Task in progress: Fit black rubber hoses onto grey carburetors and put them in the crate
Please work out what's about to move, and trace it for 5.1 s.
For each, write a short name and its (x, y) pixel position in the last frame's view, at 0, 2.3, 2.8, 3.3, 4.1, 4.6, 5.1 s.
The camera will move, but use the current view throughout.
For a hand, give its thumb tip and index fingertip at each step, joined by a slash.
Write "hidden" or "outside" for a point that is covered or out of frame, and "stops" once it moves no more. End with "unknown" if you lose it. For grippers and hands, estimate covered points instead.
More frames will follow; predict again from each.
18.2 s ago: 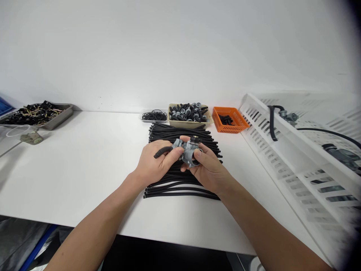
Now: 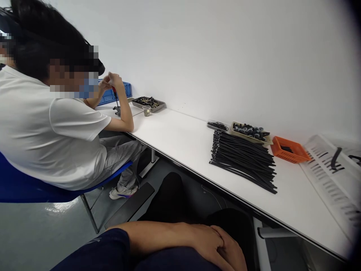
left hand: (245, 241)/(247, 239) (214, 244)/(205, 243) (214, 243)/(207, 245) stops

